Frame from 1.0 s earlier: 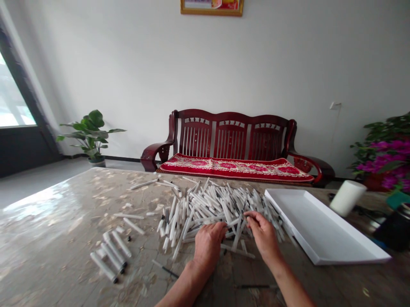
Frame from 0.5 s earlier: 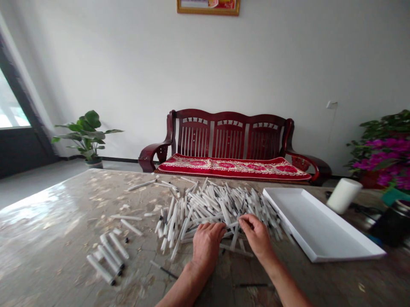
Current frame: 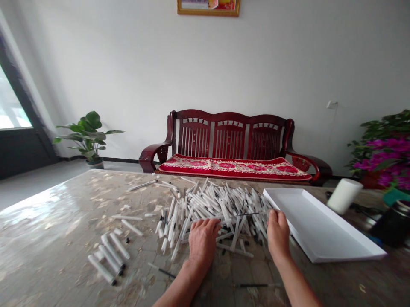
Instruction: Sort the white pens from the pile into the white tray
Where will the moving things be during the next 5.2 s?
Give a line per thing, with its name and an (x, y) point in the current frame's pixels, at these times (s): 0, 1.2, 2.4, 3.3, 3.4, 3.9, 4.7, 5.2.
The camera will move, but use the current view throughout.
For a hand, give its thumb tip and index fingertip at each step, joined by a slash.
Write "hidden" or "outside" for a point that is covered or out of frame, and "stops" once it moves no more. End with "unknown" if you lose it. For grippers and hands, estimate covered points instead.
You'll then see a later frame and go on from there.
white pen: hidden hidden (147, 248) (225, 228) (226, 228) (227, 225) stops
left hand: (218, 225)/(219, 224) (189, 211)/(188, 201) (133, 250)/(151, 242) (216, 230)/(220, 231) (219, 230)/(220, 232) stops
right hand: (271, 211)/(268, 213) (218, 242)/(216, 240) (219, 240)/(215, 240) (234, 224)/(234, 235) (235, 223)/(235, 234) (236, 223)/(235, 229) (235, 223)/(233, 225) (238, 223)/(233, 221)

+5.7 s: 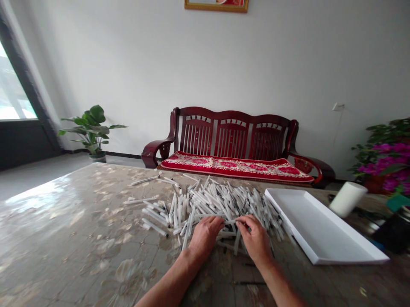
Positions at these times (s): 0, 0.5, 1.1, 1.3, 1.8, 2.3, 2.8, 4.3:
white pen: (228, 223) (209, 211) (219, 220) (205, 208) (217, 218) (153, 208) hidden hidden
thin pen refill: hidden hidden (233, 219) (254, 215) (228, 225) hidden hidden hidden
left hand: (221, 225)/(223, 227) (210, 212)/(211, 212) (217, 220)/(219, 221) (204, 205)/(205, 206) (219, 215)/(216, 214) (151, 215)/(160, 210) (161, 223)/(170, 220) (219, 231)/(221, 231)
right hand: (238, 221)/(235, 222) (263, 212)/(262, 212) (244, 220)/(238, 216) (256, 215)/(252, 207) (228, 226)/(225, 229) (241, 223)/(236, 219) (238, 226)/(231, 225) (232, 223)/(235, 239)

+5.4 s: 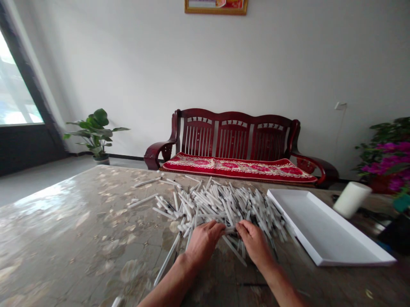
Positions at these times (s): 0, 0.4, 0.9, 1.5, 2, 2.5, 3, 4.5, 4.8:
white pen: (229, 229) (230, 228) (230, 231) (213, 229) (217, 228) (225, 219) (232, 220) (236, 222) (236, 223)
left hand: (221, 231)/(225, 231) (224, 230)/(228, 238) (227, 234)/(228, 243) (216, 217)/(215, 219) (216, 215)/(212, 217) (216, 217)/(212, 217) (221, 219)/(218, 223) (226, 227)/(222, 227) (225, 226)/(221, 226)
right hand: (236, 223)/(236, 233) (237, 226)/(233, 224) (236, 224)/(235, 231) (240, 225)/(235, 222) (226, 235)/(224, 242) (243, 220)/(241, 221) (252, 217)/(251, 218) (257, 218)/(256, 218) (256, 219)/(255, 218)

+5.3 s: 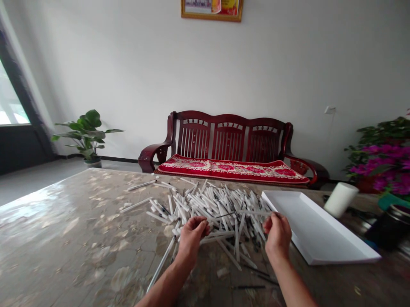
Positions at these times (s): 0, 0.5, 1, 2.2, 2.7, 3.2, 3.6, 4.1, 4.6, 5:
thin pen refill: (255, 213) (258, 216) (238, 228) (224, 230) hidden hidden hidden hidden hidden hidden
left hand: (210, 220)/(205, 221) outside/(260, 294) (235, 267)/(243, 255) (165, 238)/(165, 240) (226, 240)/(228, 240) (222, 232)/(224, 232) (221, 229)/(222, 230) (222, 230)/(222, 231) (222, 230)/(223, 232) (220, 230)/(224, 234)
right hand: (272, 213)/(272, 215) (268, 213)/(268, 211) (242, 222)/(239, 219) (231, 234)/(225, 232) (232, 226)/(231, 239) (232, 226)/(234, 237) (233, 224)/(230, 225) (234, 223)/(233, 234) (233, 225)/(232, 233) (233, 226)/(230, 226)

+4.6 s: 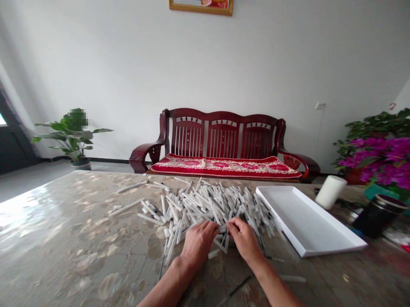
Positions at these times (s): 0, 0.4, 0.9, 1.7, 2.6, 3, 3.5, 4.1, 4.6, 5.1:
white pen: (222, 228) (220, 227) (220, 225) (211, 224) (209, 226) (209, 227) (208, 225) (144, 211) hidden hidden
thin pen refill: hidden hidden hidden (231, 219) (243, 209) (243, 211) (244, 212) (246, 220) (244, 215) (244, 219)
left hand: (216, 228)/(217, 230) (215, 228)/(218, 233) (214, 229)/(218, 228) (210, 226)/(214, 226) (209, 230)/(213, 226) (208, 232)/(214, 226) (211, 225)/(212, 226) (143, 213)/(149, 206) (149, 219)/(158, 208) (131, 210)/(136, 209)
right hand: (227, 222)/(227, 230) (227, 224)/(225, 224) (232, 222)/(227, 221) (247, 213)/(244, 215) (258, 210)/(256, 211) (258, 210)/(256, 211) (253, 211)/(253, 211) (249, 213)/(248, 212) stops

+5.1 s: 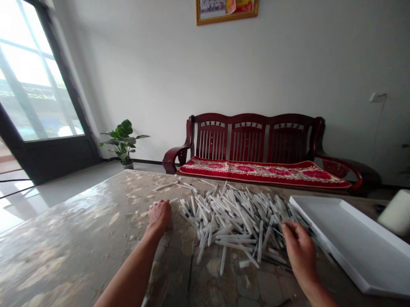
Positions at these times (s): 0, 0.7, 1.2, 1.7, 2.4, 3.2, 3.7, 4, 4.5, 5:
white tray: (360, 243) (360, 243) (360, 243) (360, 243) (360, 243) (371, 239) (368, 242) stops
thin pen refill: (277, 230) (276, 224) (289, 218) (301, 209) hidden hidden hidden hidden hidden hidden
white pen: hidden hidden hidden hidden hidden hidden (295, 241) (300, 221) (272, 249) (267, 244)
left hand: (167, 206)/(170, 206) (174, 203)/(172, 202) (195, 269)/(195, 230) outside/(257, 257) (251, 248)/(248, 221) (256, 248)/(270, 247) outside (280, 273)/(283, 278) (266, 235)/(266, 243) (261, 233)/(257, 239)
right hand: (284, 225)/(282, 224) (282, 225)/(281, 224) (291, 218)/(290, 219) (302, 207)/(297, 208) (292, 262)/(282, 235) (353, 264)/(331, 246) (291, 243)/(289, 239) (317, 235)/(309, 230) (284, 258)/(272, 253) (295, 260)/(287, 266)

